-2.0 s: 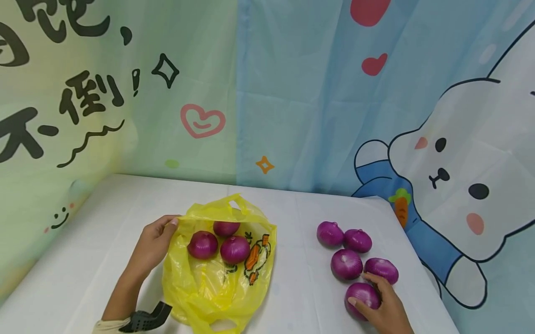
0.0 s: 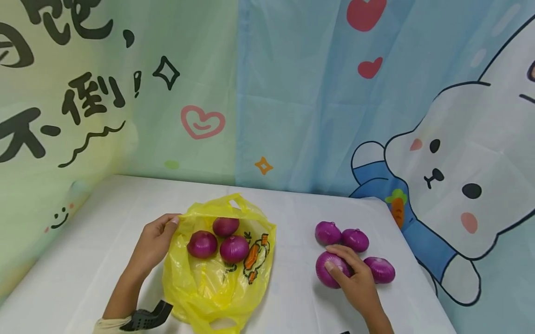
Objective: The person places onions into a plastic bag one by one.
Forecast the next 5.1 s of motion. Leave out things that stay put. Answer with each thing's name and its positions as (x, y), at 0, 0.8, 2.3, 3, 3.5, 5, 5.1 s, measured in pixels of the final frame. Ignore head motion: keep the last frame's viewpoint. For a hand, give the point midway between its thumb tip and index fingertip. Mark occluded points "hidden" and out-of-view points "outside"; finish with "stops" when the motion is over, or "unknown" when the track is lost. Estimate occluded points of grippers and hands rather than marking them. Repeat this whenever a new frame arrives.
purple onion: (333, 269) (283, 242) (216, 226) (216, 229) (215, 234) stops
right hand: (330, 251) (284, 228) (217, 214) (221, 216) (227, 217) (306, 242) (314, 244)

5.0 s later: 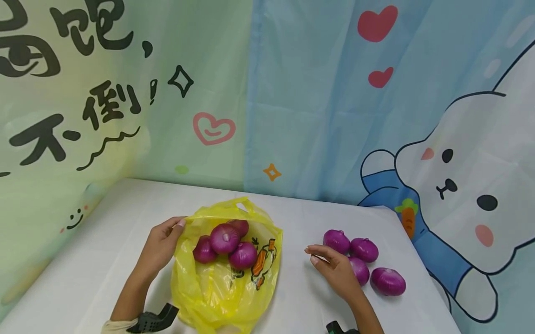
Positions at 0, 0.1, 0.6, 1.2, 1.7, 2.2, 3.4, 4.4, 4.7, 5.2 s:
purple onion: (357, 271) (357, 271) (357, 271) (353, 272) (349, 272) (347, 273) (324, 265) (257, 237) (244, 235) (233, 243)
right hand: (315, 249) (322, 252) (351, 253) (361, 255) (348, 262) (347, 262) (327, 255) (264, 231) (252, 229) (241, 236)

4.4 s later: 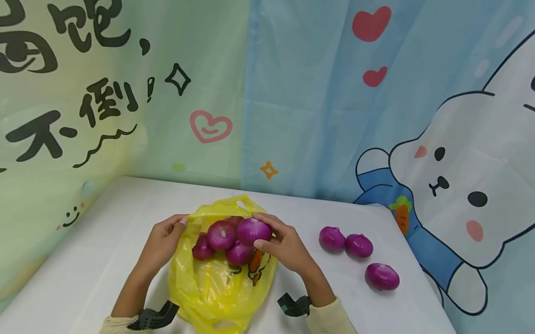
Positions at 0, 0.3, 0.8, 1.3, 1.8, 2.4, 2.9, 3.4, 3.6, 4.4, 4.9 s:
purple onion: (254, 233) (241, 231) (231, 239) (222, 238) (219, 232) (216, 227) (215, 216) stops
right hand: (260, 227) (249, 225) (238, 233) (228, 231) (225, 225) (220, 218) (229, 212) (232, 209) (234, 208) (250, 210) (269, 215)

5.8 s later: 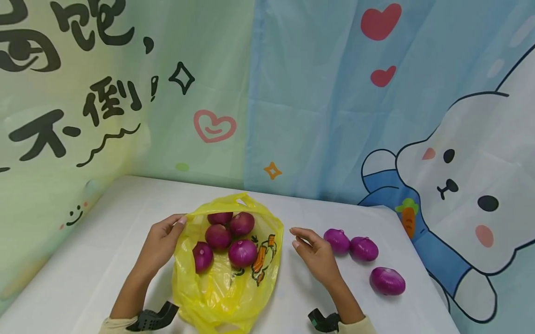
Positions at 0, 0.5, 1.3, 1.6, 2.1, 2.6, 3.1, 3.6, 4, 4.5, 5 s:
purple onion: (387, 281) (387, 281) (387, 281) (385, 280) (388, 279) (388, 278) (387, 265) (365, 250) (345, 243) (314, 233) (280, 228)
right hand: (298, 234) (342, 235) (411, 253) (401, 257) (388, 261) (392, 259) (391, 248) (366, 235) (346, 228) (314, 220) (279, 215)

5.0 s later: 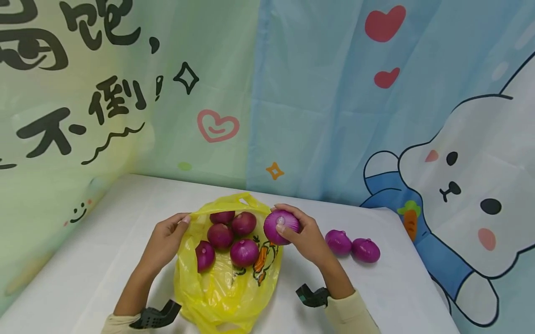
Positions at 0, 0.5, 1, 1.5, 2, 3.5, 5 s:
purple onion: (282, 227) (257, 231) (235, 238) (230, 243) (223, 275) stops
right hand: (281, 215) (257, 220) (233, 228) (228, 234) (229, 235) (266, 231) (345, 224)

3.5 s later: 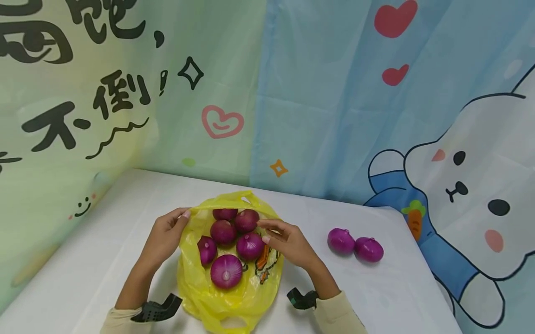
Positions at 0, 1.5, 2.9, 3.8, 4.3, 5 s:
purple onion: (341, 240) (341, 240) (333, 240) (323, 228) (315, 221) (286, 215)
right hand: (269, 229) (348, 223) (337, 233) (328, 223) (320, 217) (291, 211)

